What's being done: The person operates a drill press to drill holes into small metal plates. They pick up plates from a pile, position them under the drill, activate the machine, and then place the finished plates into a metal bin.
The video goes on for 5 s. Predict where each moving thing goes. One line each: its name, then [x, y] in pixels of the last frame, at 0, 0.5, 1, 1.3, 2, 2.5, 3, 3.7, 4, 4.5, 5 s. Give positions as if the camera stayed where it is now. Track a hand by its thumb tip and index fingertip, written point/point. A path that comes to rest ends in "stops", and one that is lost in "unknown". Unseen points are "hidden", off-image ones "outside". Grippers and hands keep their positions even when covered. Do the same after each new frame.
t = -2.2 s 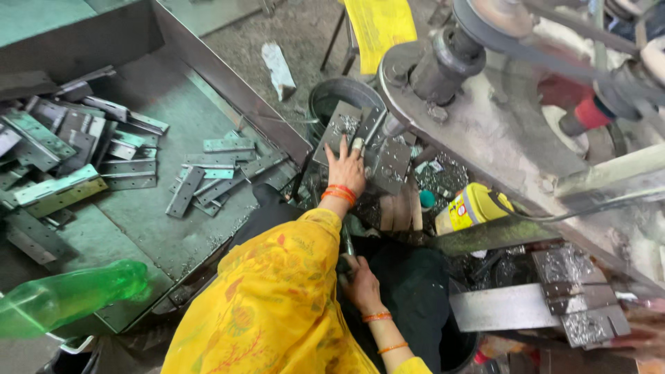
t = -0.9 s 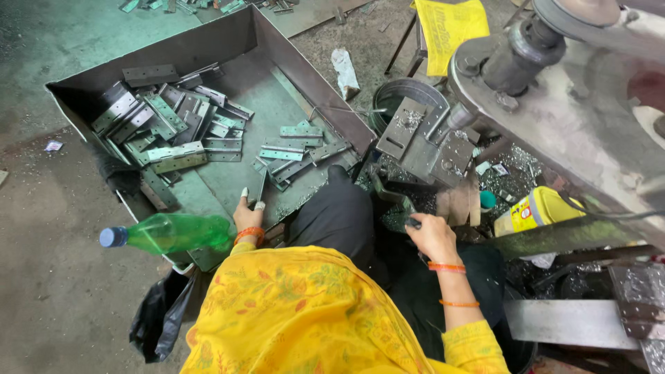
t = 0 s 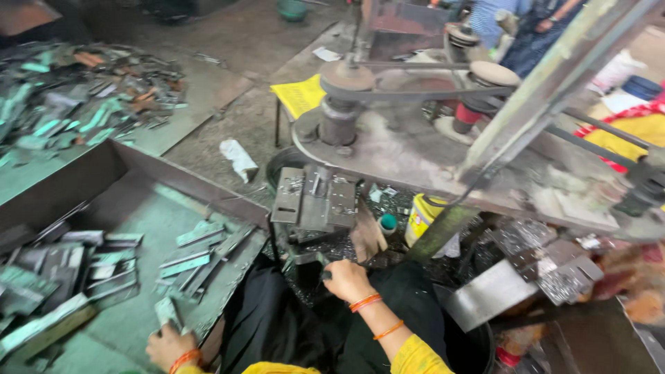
steel hinge plate: [168, 315] [189, 293] [210, 272] [257, 224] [314, 206] [315, 197] [311, 194] [310, 195] [312, 192] [313, 192] [313, 182]
drill press feed lever: [325, 270] [326, 259] [328, 254] [326, 256] [323, 264] [326, 279] [321, 272] [320, 283] [318, 266] [320, 286] [319, 277]
right hand: [326, 280]/[326, 270] [320, 277]/[320, 271] [320, 278]/[320, 268] [322, 281]/[322, 271] [323, 286]/[326, 274] [326, 317]/[325, 295] [325, 302]/[324, 281] [325, 313]/[323, 293] [326, 288]/[328, 269] [327, 318]/[326, 297] [324, 311]/[324, 290]

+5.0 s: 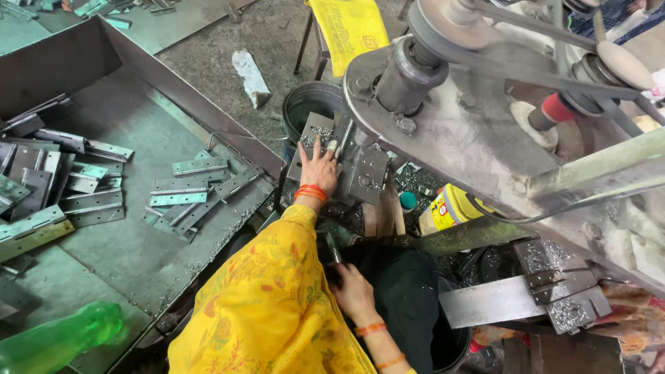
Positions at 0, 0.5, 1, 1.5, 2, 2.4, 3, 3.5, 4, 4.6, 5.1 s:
steel hinge plate: [344, 139] [340, 140] [348, 141] [335, 165] [343, 175] [338, 207] [344, 181] [341, 172] [342, 164] [341, 159] [344, 150]
left hand: [339, 166]/[335, 154] [337, 172]/[331, 165] [337, 167]/[334, 156] [327, 199]/[318, 193] [324, 206]/[325, 194] [308, 210]/[307, 197] [316, 193]/[319, 161] [332, 205]/[330, 184] [328, 189]/[329, 177] [334, 179]/[332, 170] [337, 176]/[335, 169]
right hand: [330, 284]/[332, 261] [334, 275]/[336, 255] [323, 287]/[328, 267] [329, 277]/[333, 257] [334, 271]/[340, 248] [347, 236]/[360, 213] [351, 211]/[349, 193] [335, 266]/[340, 239] [336, 270]/[342, 247] [334, 278]/[338, 252] [328, 288]/[330, 266]

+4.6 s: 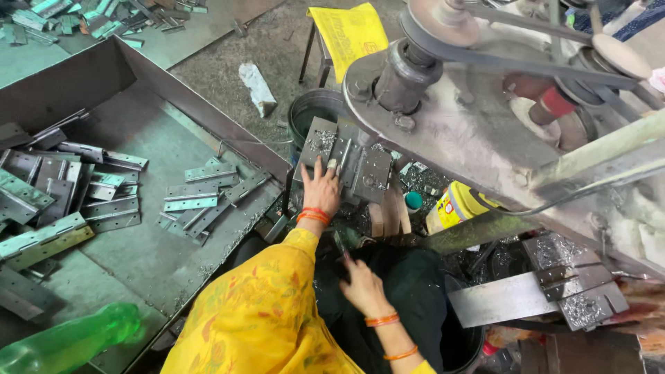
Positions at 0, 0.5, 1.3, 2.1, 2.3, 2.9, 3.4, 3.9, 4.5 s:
steel hinge plate: [344, 159] [346, 151] [345, 140] stops
steel hinge plate: [191, 196] [191, 196] [191, 196] [191, 196] [190, 195] [187, 247] [183, 237] [322, 171] [337, 173]
left hand: [338, 180]/[336, 171] [340, 177]/[338, 170] [343, 168]/[339, 158] [234, 216]/[222, 194] [235, 209]/[226, 186] [203, 259]/[193, 243] [205, 239]/[174, 227] [326, 182]/[318, 159] [334, 201]/[332, 179]
right hand: [341, 277]/[344, 252] [336, 287]/[336, 265] [337, 288]/[337, 270] [347, 262]/[351, 245] [348, 261]/[350, 244] [348, 263]/[350, 246] [343, 265]/[344, 247] stops

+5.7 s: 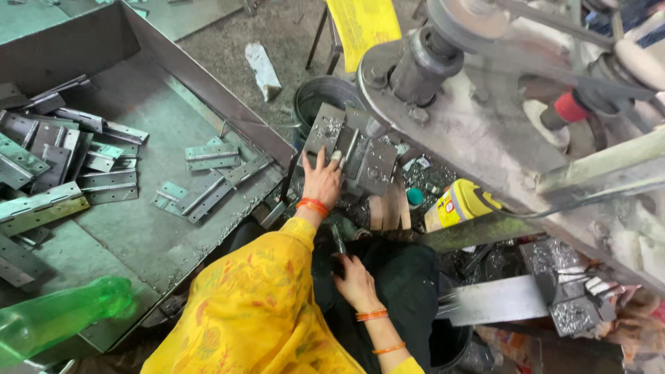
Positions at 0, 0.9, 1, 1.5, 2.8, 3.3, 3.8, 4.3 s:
steel hinge plate: [349, 152] [351, 133] [350, 132] [352, 131] [341, 173] [340, 199] [368, 183] [343, 167]
drill press feed lever: [340, 247] [343, 233] [343, 234] [339, 244] [342, 237] [348, 230] [351, 247] [351, 247]
left hand: [338, 174]/[340, 163] [343, 163]/[341, 154] [345, 157]/[342, 148] [345, 155]/[339, 151] [328, 207]/[327, 198] [331, 205]/[334, 193] [327, 174]/[326, 155] [337, 196]/[335, 178]
right hand: [334, 272]/[337, 250] [340, 255]/[345, 237] [341, 256]/[345, 238] [336, 264]/[338, 245] [338, 253]/[341, 239] [347, 241]/[356, 226] [379, 206]/[388, 194] [344, 230]/[350, 207]

